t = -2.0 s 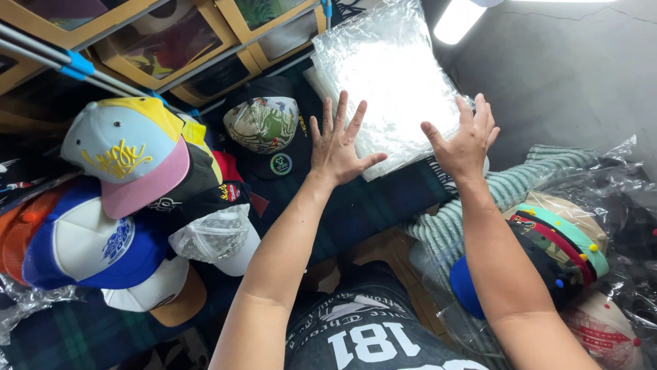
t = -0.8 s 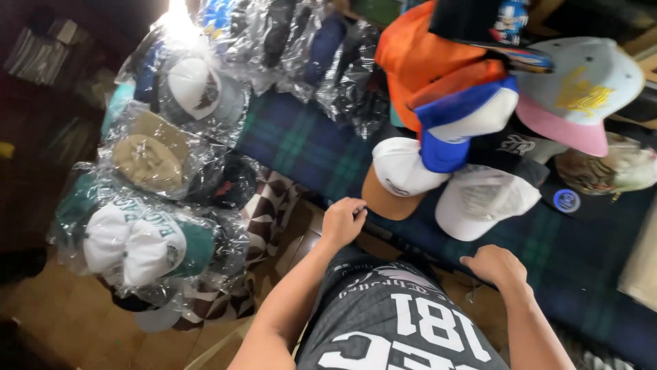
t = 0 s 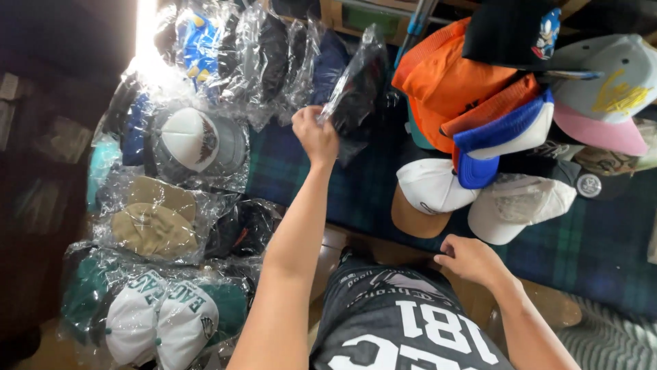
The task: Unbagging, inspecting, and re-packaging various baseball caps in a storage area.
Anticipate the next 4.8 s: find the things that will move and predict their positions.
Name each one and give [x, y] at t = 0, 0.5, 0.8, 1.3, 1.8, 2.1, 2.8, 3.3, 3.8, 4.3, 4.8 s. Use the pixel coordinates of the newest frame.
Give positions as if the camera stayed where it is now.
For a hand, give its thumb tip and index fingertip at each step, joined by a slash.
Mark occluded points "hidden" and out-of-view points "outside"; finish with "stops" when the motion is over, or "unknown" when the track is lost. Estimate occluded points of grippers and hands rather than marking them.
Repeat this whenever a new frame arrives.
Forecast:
navy cap with yellow underbrim: [328, 64] [328, 64] [328, 64] [325, 61] [239, 90] [223, 129] [433, 112] [628, 189] outside outside outside
clear plastic bag: [326, 68] [324, 69] [322, 70] [320, 65] [245, 89] [233, 120] [358, 125] [504, 160] [648, 224] outside outside
black cap with red logo: [359, 92] [349, 88] [365, 106] stops
clear plastic bag: [355, 84] [340, 82] [348, 96] stops
left hand: [328, 114]/[323, 113] [318, 113]/[311, 112] [322, 109]/[312, 99] [314, 88]/[307, 91] [207, 123]/[205, 137] [170, 169]/[165, 184] [206, 165]/[165, 144] [365, 156]/[342, 126] [483, 231]/[487, 234] [549, 216]/[574, 234] [607, 226]/[615, 214]
right hand: [436, 257]/[444, 251] [406, 230]/[412, 222] [413, 238]/[417, 228] [404, 237]/[410, 226] [348, 199]/[338, 189] [292, 181]/[267, 173] [493, 131]/[486, 106] outside outside outside outside

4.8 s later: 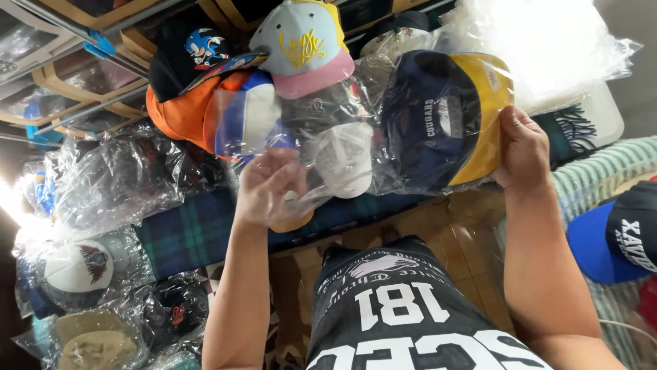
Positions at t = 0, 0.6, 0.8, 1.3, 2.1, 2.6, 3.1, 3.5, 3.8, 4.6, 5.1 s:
navy cap with yellow underbrim: [443, 121] [423, 129] [416, 130] [434, 140] [419, 156] [425, 178] [219, 167] [325, 165] [358, 166] [393, 79] [389, 81]
clear plastic bag: [370, 134] [407, 137] [408, 144] [423, 151] [408, 166] [396, 186] [411, 173] [425, 180] [436, 168] [436, 168] [413, 173]
left hand: [290, 167]/[295, 153] [399, 172]/[386, 155] [360, 173]/[344, 170] [389, 198]/[392, 194] [408, 192]/[407, 166] [400, 192]/[386, 187] [229, 183]/[207, 161] [291, 186]/[290, 161] [328, 166]/[326, 156] [366, 224]/[318, 214] [362, 222]/[346, 217]
right hand: [510, 108]/[492, 109] [377, 176]/[392, 152] [439, 129]/[436, 132] [400, 180]/[399, 170] [450, 154]/[455, 163] [480, 149]/[485, 152] [501, 149]/[519, 149] [455, 161]/[461, 143] [425, 176]/[399, 152] [399, 95]/[437, 88] [460, 122]/[474, 115]

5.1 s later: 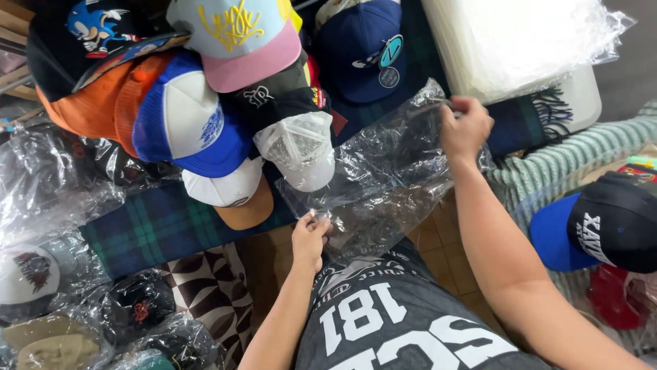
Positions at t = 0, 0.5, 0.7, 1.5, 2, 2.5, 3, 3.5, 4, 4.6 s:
clear plastic bag: [380, 175] [376, 180] [380, 169] [399, 162] [408, 164] [400, 210] [386, 198] [405, 152] [405, 148] [405, 146]
left hand: [329, 221]/[313, 213] [317, 211]/[279, 214] [371, 222]/[379, 193] [383, 167]/[367, 151] [358, 149]/[364, 141] [318, 176]/[325, 166] [327, 199]/[326, 167] [373, 189]/[361, 151] [392, 198]/[377, 135] [393, 198]/[380, 134]
right hand: [436, 108]/[452, 99] [442, 143]/[465, 120] [402, 163]/[396, 118] [431, 193]/[436, 187] [444, 206]/[449, 186] [459, 182]/[445, 162] [447, 191]/[444, 163] [437, 137]/[444, 94] [393, 166]/[407, 124] [384, 159]/[388, 112]

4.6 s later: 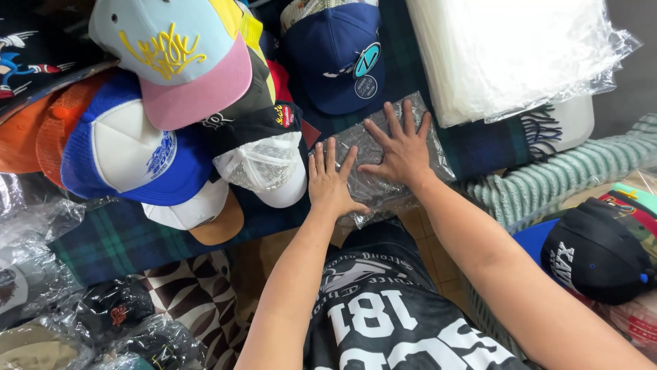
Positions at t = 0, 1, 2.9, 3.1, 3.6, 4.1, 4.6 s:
black cap with red logo: hidden hidden [90, 167] [90, 167] [90, 167] [117, 204] [122, 206]
clear plastic bag: [26, 193] [26, 193] [26, 193] [26, 193] [9, 201] [81, 222] [99, 228]
left hand: [367, 216]/[354, 147] [357, 159]/[340, 112] [284, 231]/[281, 215] [208, 232]/[209, 224] outside outside [46, 297]/[59, 301]
right hand: [358, 174]/[364, 123] [422, 182]/[448, 148] [385, 59]/[397, 31] [296, 159]/[291, 156] [148, 265]/[151, 260] [141, 198]/[158, 171] [139, 227]/[147, 190]

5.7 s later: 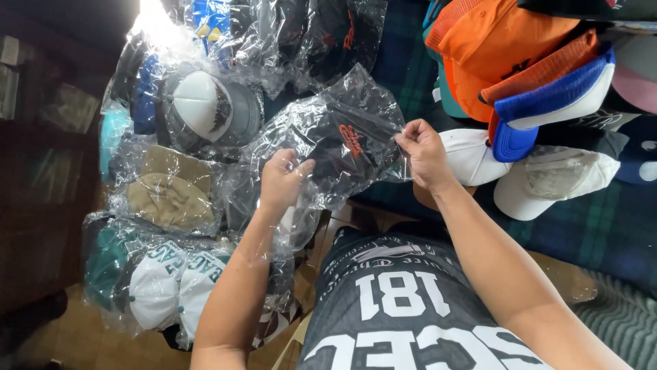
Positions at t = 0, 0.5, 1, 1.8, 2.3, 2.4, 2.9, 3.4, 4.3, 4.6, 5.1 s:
black cap with red logo: [344, 144] [252, 177] [258, 112] [352, 65] stops
clear plastic bag: [318, 154] [324, 150] [459, 156] [525, 187] outside outside outside outside outside outside outside
left hand: [313, 160]/[300, 166] [200, 184]/[198, 165] [226, 109]/[225, 89] [493, 161]/[503, 67] outside outside outside outside outside outside outside
right hand: [397, 135]/[408, 134] [435, 133]/[444, 130] [558, 184]/[563, 167] [644, 248]/[644, 226] outside outside outside outside outside outside outside

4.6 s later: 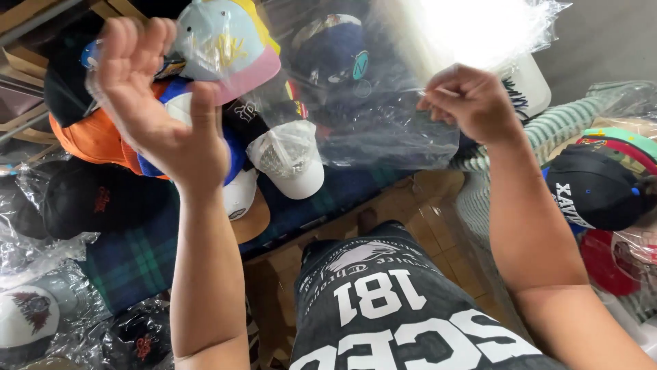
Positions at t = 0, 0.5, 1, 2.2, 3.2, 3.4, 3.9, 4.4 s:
clear plastic bag: [344, 92] [355, 95] [365, 152] [385, 151] [393, 158] [378, 174] [445, 96] outside
left hand: [203, 90]/[118, 33] [285, 103]/[290, 95] [296, 135]/[291, 104] [377, 202]/[362, 141] [380, 171]/[360, 143] [352, 182]/[331, 149] [413, 127]/[403, 69] [469, 33]/outside
right hand: [430, 94]/[428, 94] [433, 123]/[429, 101] [457, 105]/[424, 100] [371, 160]/[373, 122] [385, 188]/[408, 183] [390, 205]/[408, 186] [495, 126]/[545, 92] [532, 7]/outside

